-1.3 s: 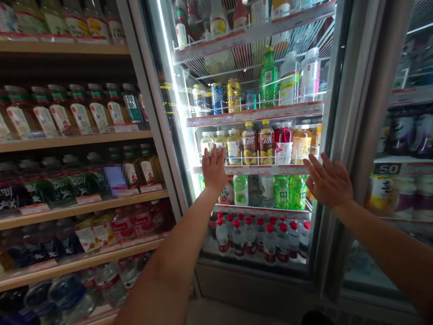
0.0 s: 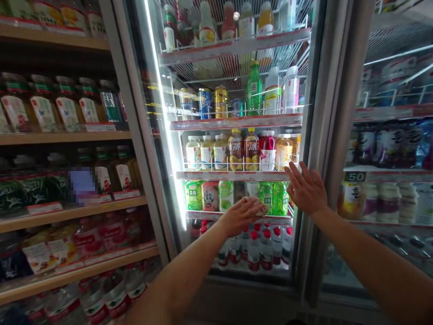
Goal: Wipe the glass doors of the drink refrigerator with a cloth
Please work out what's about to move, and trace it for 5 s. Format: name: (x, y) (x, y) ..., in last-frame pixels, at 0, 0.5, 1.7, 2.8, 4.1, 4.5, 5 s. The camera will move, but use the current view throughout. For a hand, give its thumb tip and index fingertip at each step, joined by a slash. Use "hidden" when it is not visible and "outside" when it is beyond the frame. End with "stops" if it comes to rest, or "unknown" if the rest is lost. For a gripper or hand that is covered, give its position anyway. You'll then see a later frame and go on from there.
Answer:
beige and brown patterned cloth: (257, 206) (185, 158) (198, 140) (230, 148) (237, 105) (226, 121) (224, 126)
left hand: (249, 219)/(261, 215) (200, 169)/(192, 158) (209, 154)/(204, 141) (213, 167)/(205, 154) (202, 180)/(197, 166) stops
right hand: (290, 183)/(286, 167) (291, 183)/(286, 167) (288, 184)/(285, 167) (231, 161)/(224, 152) (240, 117)/(235, 100) (234, 131)/(222, 119) (231, 134)/(221, 124)

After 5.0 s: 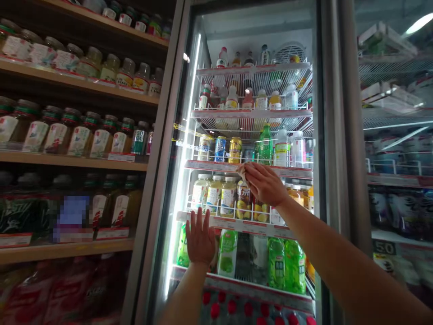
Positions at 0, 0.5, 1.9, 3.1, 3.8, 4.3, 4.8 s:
beige and brown patterned cloth: (244, 172) (241, 181) (239, 186) (243, 187) (248, 197) (261, 187) (268, 189)
right hand: (250, 181)/(241, 171) (245, 193)/(235, 182) (243, 196)/(235, 185) (244, 203)/(237, 188) (249, 214)/(241, 201) (261, 203)/(258, 187) (263, 202)/(266, 184)

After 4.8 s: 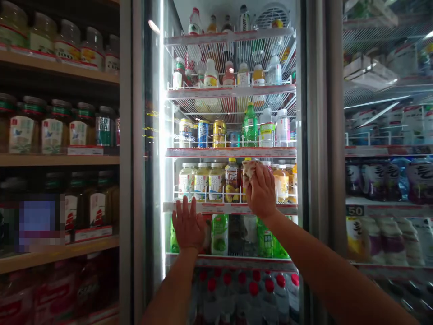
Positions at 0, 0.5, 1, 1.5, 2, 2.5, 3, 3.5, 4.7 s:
beige and brown patterned cloth: (251, 172) (238, 179) (259, 142) (247, 151) (248, 151) (269, 152) (219, 190) (255, 157) (226, 209)
left hand: (199, 213)/(194, 198) (199, 213)/(194, 197) (199, 214)/(194, 198) (198, 200)/(193, 188) (206, 172)/(202, 157) stops
right hand: (248, 184)/(248, 166) (242, 190)/(232, 179) (260, 151)/(255, 135) (248, 165)/(241, 152) (248, 168)/(239, 155) (264, 166)/(258, 149) (225, 203)/(216, 192) (253, 171)/(248, 157) (229, 227)/(219, 216)

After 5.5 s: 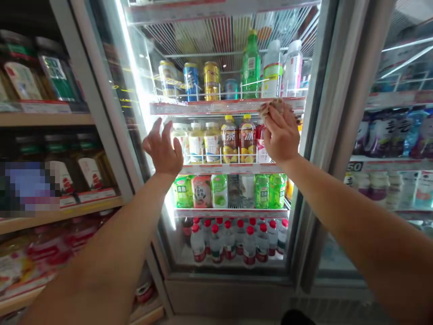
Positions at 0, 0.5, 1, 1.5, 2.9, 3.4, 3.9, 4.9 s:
beige and brown patterned cloth: (272, 109) (193, 165) (220, 138) (222, 140) (175, 150) (186, 153) (184, 123) (174, 133)
left hand: (179, 140)/(170, 122) (166, 153)/(153, 136) (166, 152)/(154, 136) (166, 153)/(154, 136) (164, 157)/(160, 140) (192, 163)/(182, 153) (185, 134)/(170, 113) (192, 148)/(181, 128)
right hand: (266, 127)/(260, 107) (195, 185)/(185, 176) (221, 157)/(209, 147) (218, 160)/(209, 144) (228, 131)/(215, 114) (220, 139)/(214, 112) (222, 138)/(215, 111) (223, 139)/(217, 112)

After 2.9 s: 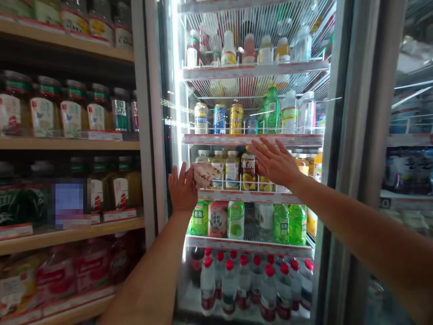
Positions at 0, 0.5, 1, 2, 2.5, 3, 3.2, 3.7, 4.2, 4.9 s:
beige and brown patterned cloth: (204, 175) (216, 179) (218, 153) (209, 161) (250, 194) (201, 200) (259, 218) (233, 230) (220, 178) (204, 217)
left hand: (194, 181)/(193, 165) (220, 188)/(211, 178) (218, 161)/(209, 144) (223, 174)/(214, 156) (249, 212)/(256, 195) (212, 217)/(210, 198) (259, 244)/(265, 223) (231, 246)/(242, 234) (220, 191)/(225, 174) (206, 231)/(213, 216)
right hand: (256, 161)/(247, 146) (250, 168)/(247, 145) (251, 167)/(249, 144) stops

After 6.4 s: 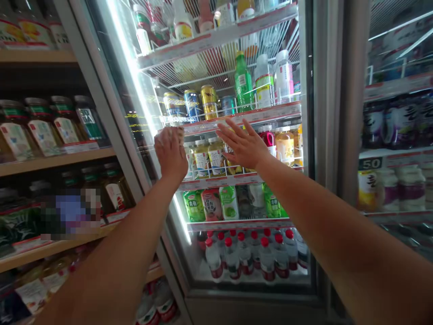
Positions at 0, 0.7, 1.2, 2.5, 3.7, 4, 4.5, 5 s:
beige and brown patterned cloth: (170, 136) (180, 142) (155, 157) (158, 179) (216, 219) (178, 198) (198, 170) (226, 208)
left hand: (183, 146)/(174, 129) (188, 155)/(182, 135) (166, 163)/(156, 151) (167, 186)/(159, 171) (206, 230)/(222, 223) (175, 213)/(188, 198) (198, 185)/(204, 166) (221, 223)/(234, 213)

